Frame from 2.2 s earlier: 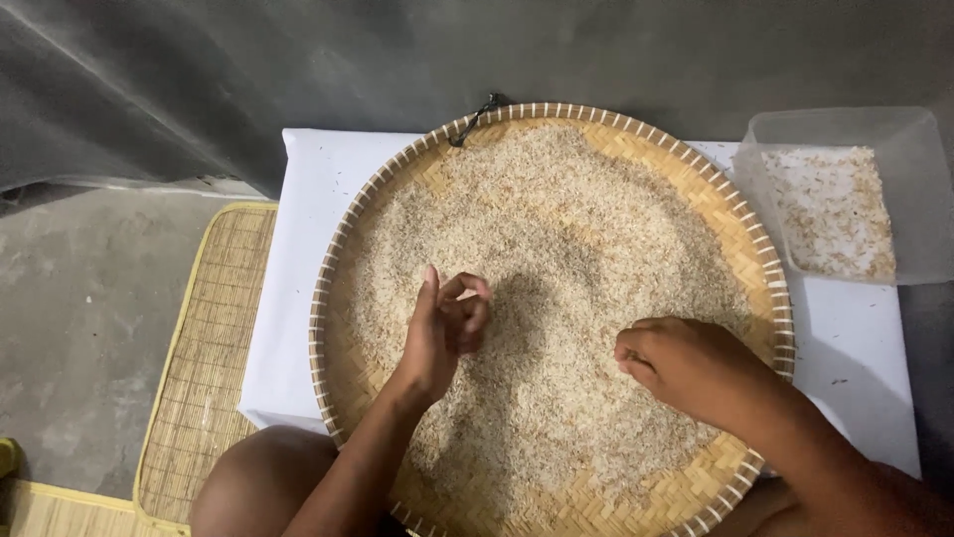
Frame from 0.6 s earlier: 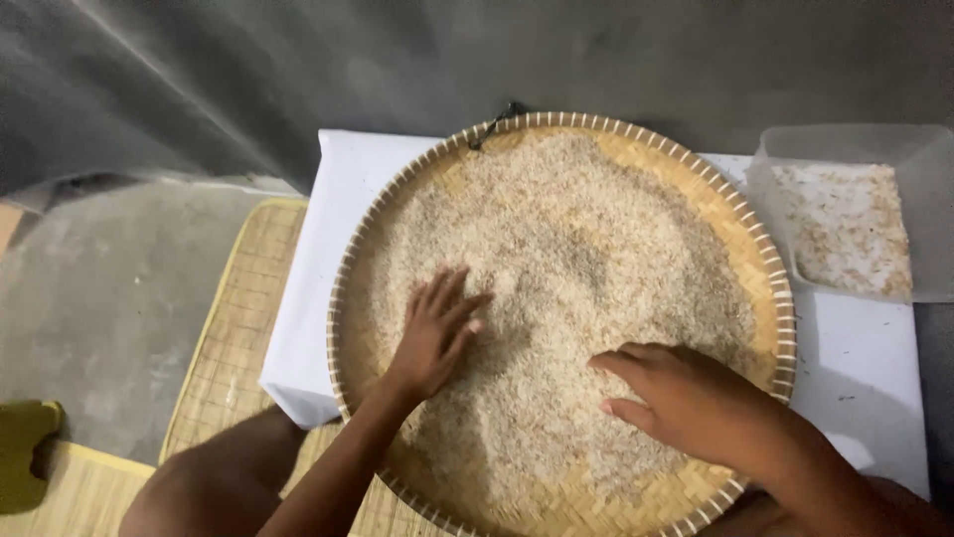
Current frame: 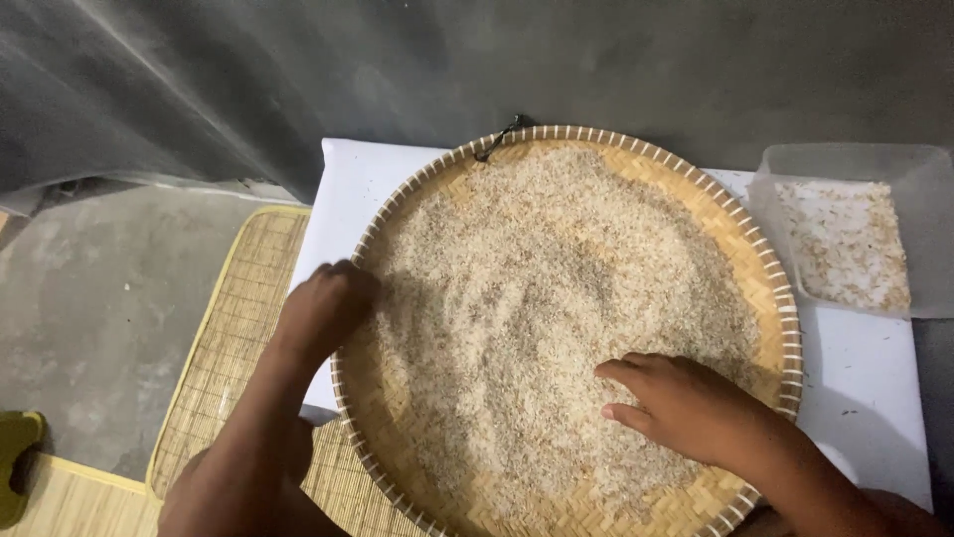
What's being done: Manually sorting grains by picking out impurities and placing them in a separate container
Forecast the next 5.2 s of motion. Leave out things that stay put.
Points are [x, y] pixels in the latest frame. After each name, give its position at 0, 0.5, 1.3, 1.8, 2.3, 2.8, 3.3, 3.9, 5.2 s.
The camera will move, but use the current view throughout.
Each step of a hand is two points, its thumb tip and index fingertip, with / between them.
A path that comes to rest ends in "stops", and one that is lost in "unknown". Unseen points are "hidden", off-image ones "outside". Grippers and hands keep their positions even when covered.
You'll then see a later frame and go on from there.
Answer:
small bits of grain husk: hidden hidden [519, 339] [569, 348] hidden hidden hidden hidden hidden
left hand: [371, 289]/[376, 303] [383, 294]/[388, 297] [522, 322]/[529, 321] [566, 354]/[569, 344] [533, 318]/[551, 276] [538, 311]/[526, 304] [544, 310]/[528, 300] [536, 316]/[567, 277] [528, 322]/[512, 329]
right hand: [613, 410]/[604, 375] [613, 405]/[605, 374] [576, 345]/[552, 347] [586, 332]/[561, 333] [869, 233]/[875, 188] [753, 291]/[735, 288] [758, 273]/[759, 289] [791, 291]/[781, 289] [906, 231]/[913, 249]

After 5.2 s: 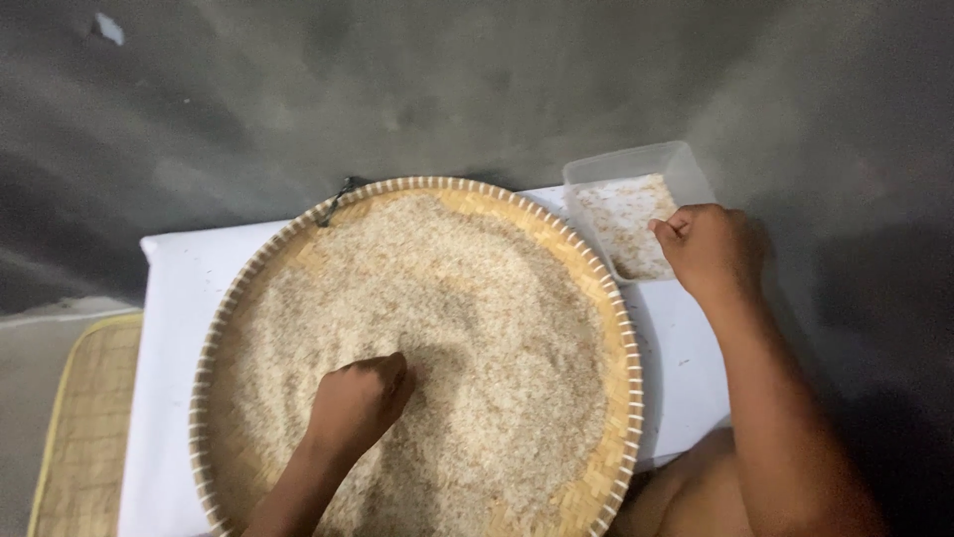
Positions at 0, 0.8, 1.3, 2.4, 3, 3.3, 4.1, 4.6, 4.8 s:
left hand: [407, 374]/[393, 385] [405, 367]/[432, 334] [413, 369]/[432, 343] [499, 340]/[503, 335] [484, 325]/[482, 324] [482, 323]/[480, 321] [484, 338]/[484, 326] [499, 342]/[501, 328] [544, 326]/[540, 327]
right hand: [663, 226]/[672, 238] [585, 383]/[579, 375] [640, 284]/[632, 293] [601, 313]/[593, 323] [598, 308]/[598, 317] [651, 234]/[662, 249] [575, 282]/[563, 283] [640, 238]/[633, 211] [631, 232]/[625, 223]

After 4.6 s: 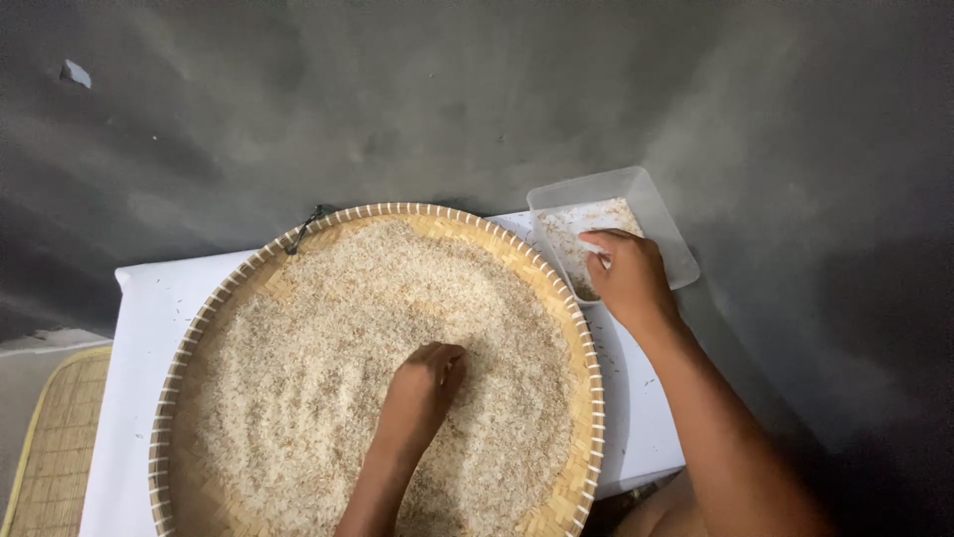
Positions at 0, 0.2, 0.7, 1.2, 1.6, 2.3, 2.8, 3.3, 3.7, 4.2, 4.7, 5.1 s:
left hand: [462, 366]/[464, 352] [504, 349]/[501, 350] [588, 357]/[579, 345] [509, 372]/[496, 336] [414, 352]/[410, 340] [412, 344]/[395, 359] [405, 322]/[397, 342] [385, 324]/[373, 349] [324, 363]/[301, 386] [345, 403]/[316, 420] [350, 414]/[337, 422] [390, 490]/[374, 505]
right hand: [593, 261]/[586, 235] [584, 255]/[579, 247] [589, 313]/[595, 323] [581, 321]/[571, 327] [589, 367]/[583, 369] [565, 360]/[556, 354] [484, 319]/[483, 325] [483, 303]/[476, 299] [577, 244]/[564, 238] [486, 380]/[490, 387] [537, 285]/[532, 286] [567, 273]/[566, 250]

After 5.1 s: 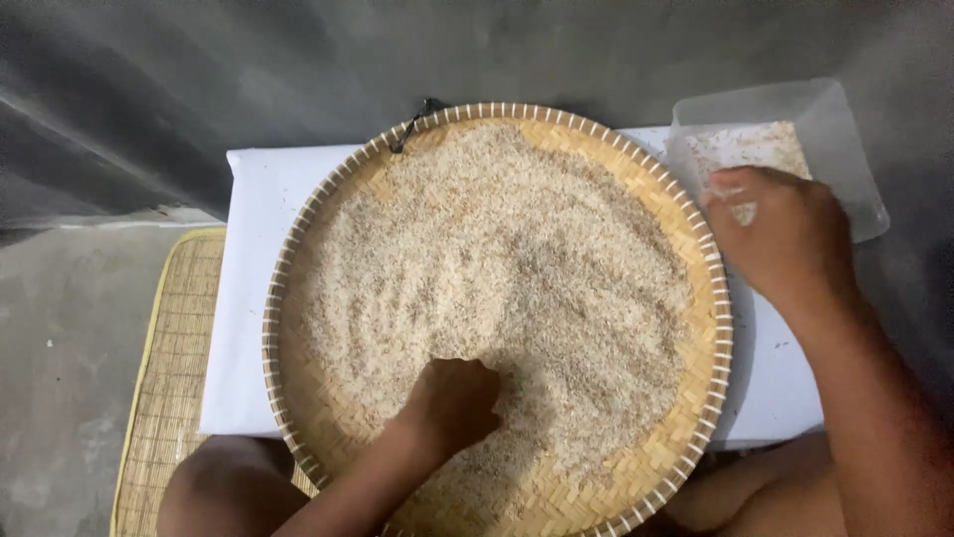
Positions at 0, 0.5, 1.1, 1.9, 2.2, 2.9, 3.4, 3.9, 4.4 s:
left hand: [476, 404]/[461, 414] [520, 370]/[526, 364] [419, 293]/[417, 297] [509, 345]/[506, 348] [473, 306]/[485, 292] [432, 307]/[437, 291] [429, 302]/[435, 286] [448, 309]/[449, 295] [437, 262]/[457, 259]
right hand: [720, 207]/[724, 179] [562, 334]/[552, 353] [770, 167]/[773, 141] [526, 307]/[506, 341] [601, 233]/[605, 267] [520, 249]/[518, 246] [612, 161]/[603, 167] [626, 211]/[622, 212] [551, 227]/[555, 228]

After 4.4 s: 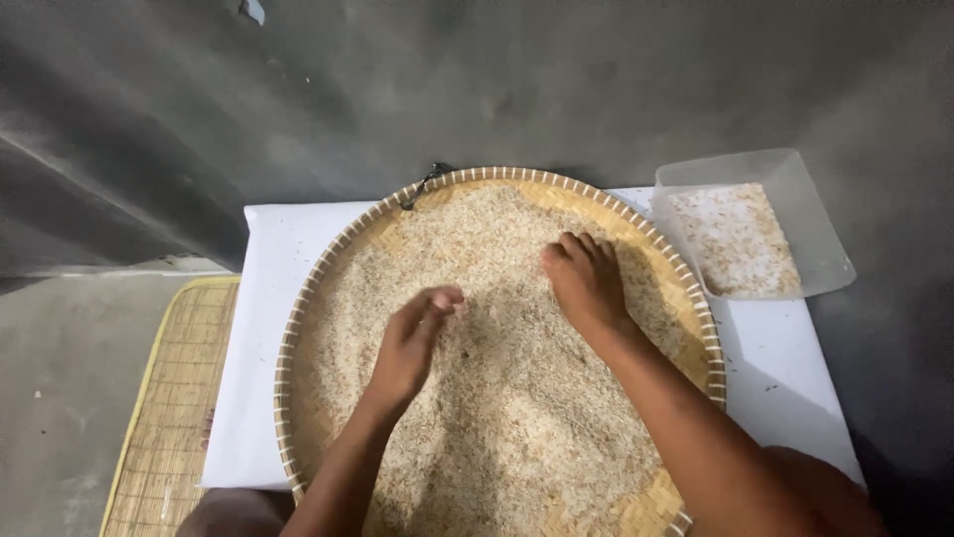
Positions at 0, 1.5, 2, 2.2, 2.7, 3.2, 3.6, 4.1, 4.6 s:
left hand: [444, 301]/[461, 298] [417, 300]/[458, 299] [496, 353]/[514, 387] [579, 449]/[597, 401] [468, 326]/[441, 306] [501, 357]/[509, 348] [565, 360]/[568, 358] [598, 348]/[600, 348] [453, 350]/[456, 345]
right hand: [547, 270]/[551, 270] [562, 306]/[564, 307] [526, 325]/[513, 346] [539, 378]/[512, 356] [687, 234]/[712, 179] [604, 341]/[593, 347] [644, 330]/[621, 327] [573, 296]/[578, 329] [526, 318]/[519, 352]

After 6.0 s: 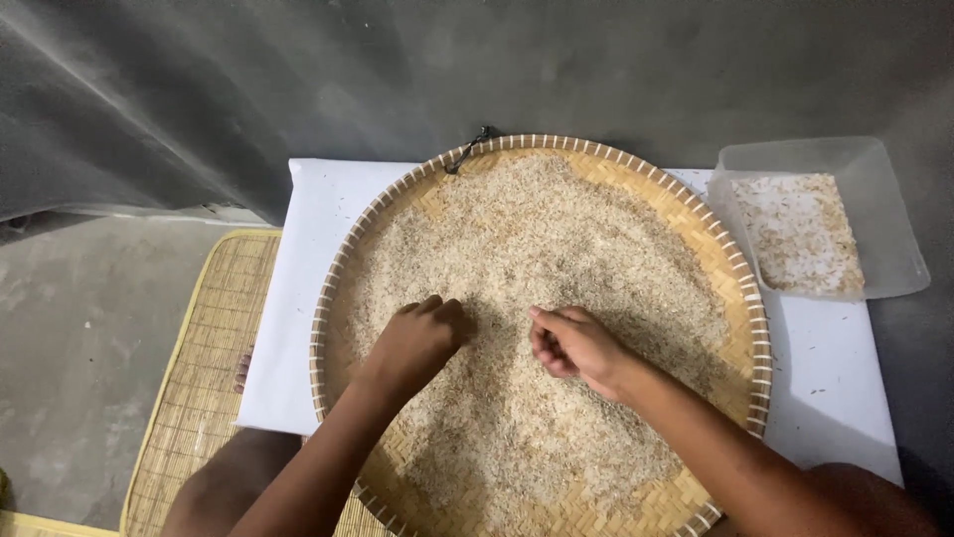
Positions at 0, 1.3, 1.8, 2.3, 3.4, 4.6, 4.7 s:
left hand: [460, 337]/[460, 335] [425, 352]/[418, 354] [456, 382]/[451, 389] [482, 392]/[484, 397] [512, 371]/[506, 369] [492, 324]/[495, 327] [482, 332]/[484, 337]
right hand: [536, 308]/[538, 345] [604, 526]/outside unknown

